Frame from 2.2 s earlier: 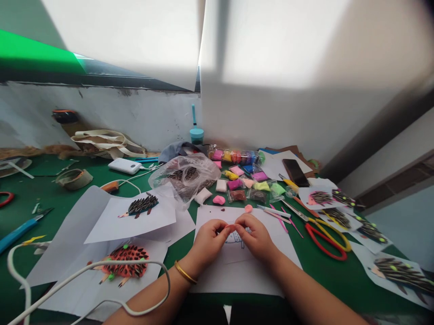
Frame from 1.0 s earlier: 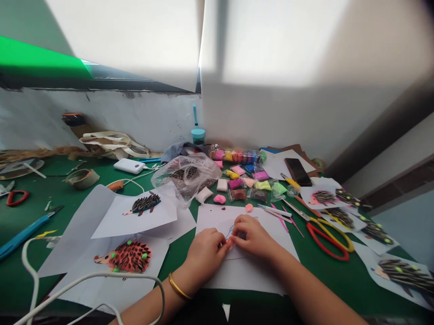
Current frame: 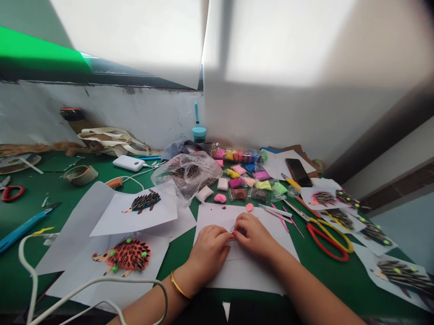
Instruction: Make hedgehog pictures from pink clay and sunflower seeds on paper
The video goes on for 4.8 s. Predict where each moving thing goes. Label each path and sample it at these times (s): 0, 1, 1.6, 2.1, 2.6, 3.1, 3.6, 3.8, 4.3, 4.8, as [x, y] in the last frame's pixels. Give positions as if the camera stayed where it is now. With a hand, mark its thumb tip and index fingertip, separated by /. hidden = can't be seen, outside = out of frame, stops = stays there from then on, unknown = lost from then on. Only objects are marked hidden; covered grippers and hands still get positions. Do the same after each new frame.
right hand: [236, 232]/[236, 234] [239, 225]/[236, 226] [242, 239]/[233, 235] stops

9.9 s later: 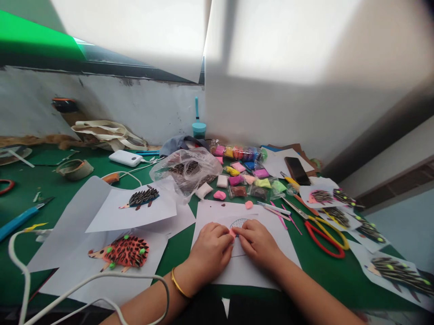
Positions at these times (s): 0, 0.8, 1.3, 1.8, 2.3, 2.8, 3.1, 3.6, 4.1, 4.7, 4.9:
left hand: [232, 244]/[236, 242] [229, 245]/[234, 240] [231, 244]/[238, 241] [232, 242]/[238, 240] [226, 240]/[231, 238] stops
right hand: [241, 236]/[231, 230] [241, 236]/[231, 231] [244, 240]/[234, 239] [243, 238]/[232, 232] [242, 240]/[231, 231] [242, 239]/[231, 233] [241, 240]/[230, 232] [241, 242]/[230, 237] [240, 244]/[229, 236] [240, 242]/[229, 234] [241, 239]/[231, 229]

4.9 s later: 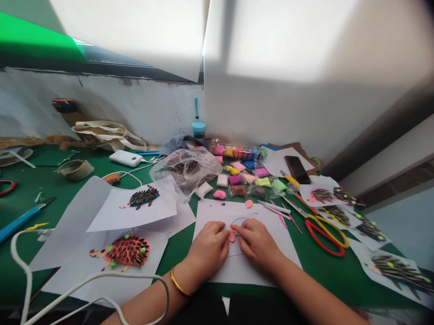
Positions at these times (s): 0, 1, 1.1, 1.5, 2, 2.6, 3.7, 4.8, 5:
left hand: [225, 242]/[232, 234] [217, 239]/[228, 232] stops
right hand: [241, 238]/[231, 228] [239, 244]/[227, 237] [240, 242]/[228, 236] [240, 243]/[228, 236] [239, 245]/[228, 240] [239, 246]/[226, 239] [239, 247]/[226, 238] [243, 237]/[235, 232] [242, 237]/[234, 232]

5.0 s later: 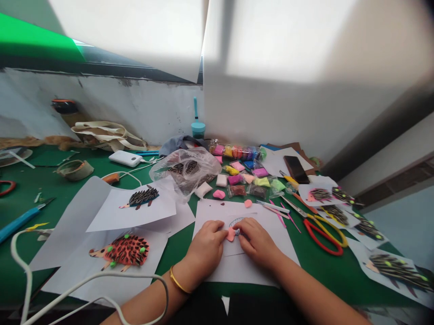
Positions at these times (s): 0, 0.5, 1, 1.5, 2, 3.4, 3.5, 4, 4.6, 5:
magenta plastic sculpting tool: [277, 212] [277, 212] [277, 212] [277, 212] [277, 212] [283, 221] [285, 223] [274, 225] [244, 228] [235, 229]
left hand: [219, 239]/[231, 235] [218, 238]/[228, 235] [220, 238]/[232, 232] [219, 239]/[231, 229] [223, 240]/[235, 232] [222, 242]/[234, 237] [222, 244]/[233, 237] [224, 248]/[233, 240] stops
right hand: [242, 237]/[233, 232] [242, 237]/[233, 231] [243, 235]/[234, 234] [246, 232]/[235, 228] [245, 231]/[236, 229] [302, 226]/[302, 229] [303, 225]/[302, 229] [266, 224]/[262, 229] [251, 222]/[244, 224] [237, 230]/[230, 229]

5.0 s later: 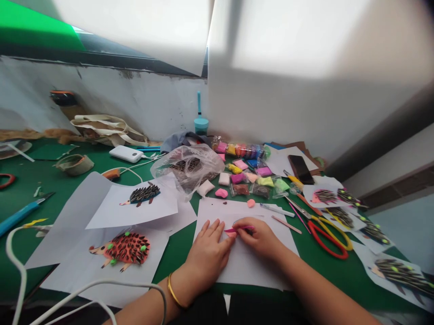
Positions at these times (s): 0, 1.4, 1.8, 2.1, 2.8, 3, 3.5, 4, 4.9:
magenta plastic sculpting tool: [239, 230] [251, 235] [259, 220] [259, 222] [260, 222] [260, 222] [260, 222] [246, 240] [242, 246]
left hand: [227, 247]/[236, 236] [227, 248]/[234, 239] [228, 248]/[235, 236] [233, 235]/[232, 239] [227, 235]/[231, 237] [224, 231]/[225, 234] [223, 234]/[226, 233] [226, 242]/[224, 239] [226, 241]/[224, 239]
right hand: [240, 230]/[233, 229] [257, 234]/[244, 235] [257, 220]/[252, 219] [257, 220]/[251, 219] [257, 221]/[251, 219] [257, 221]/[251, 219] [256, 222]/[251, 220] [246, 241]/[237, 237] [242, 246]/[232, 243]

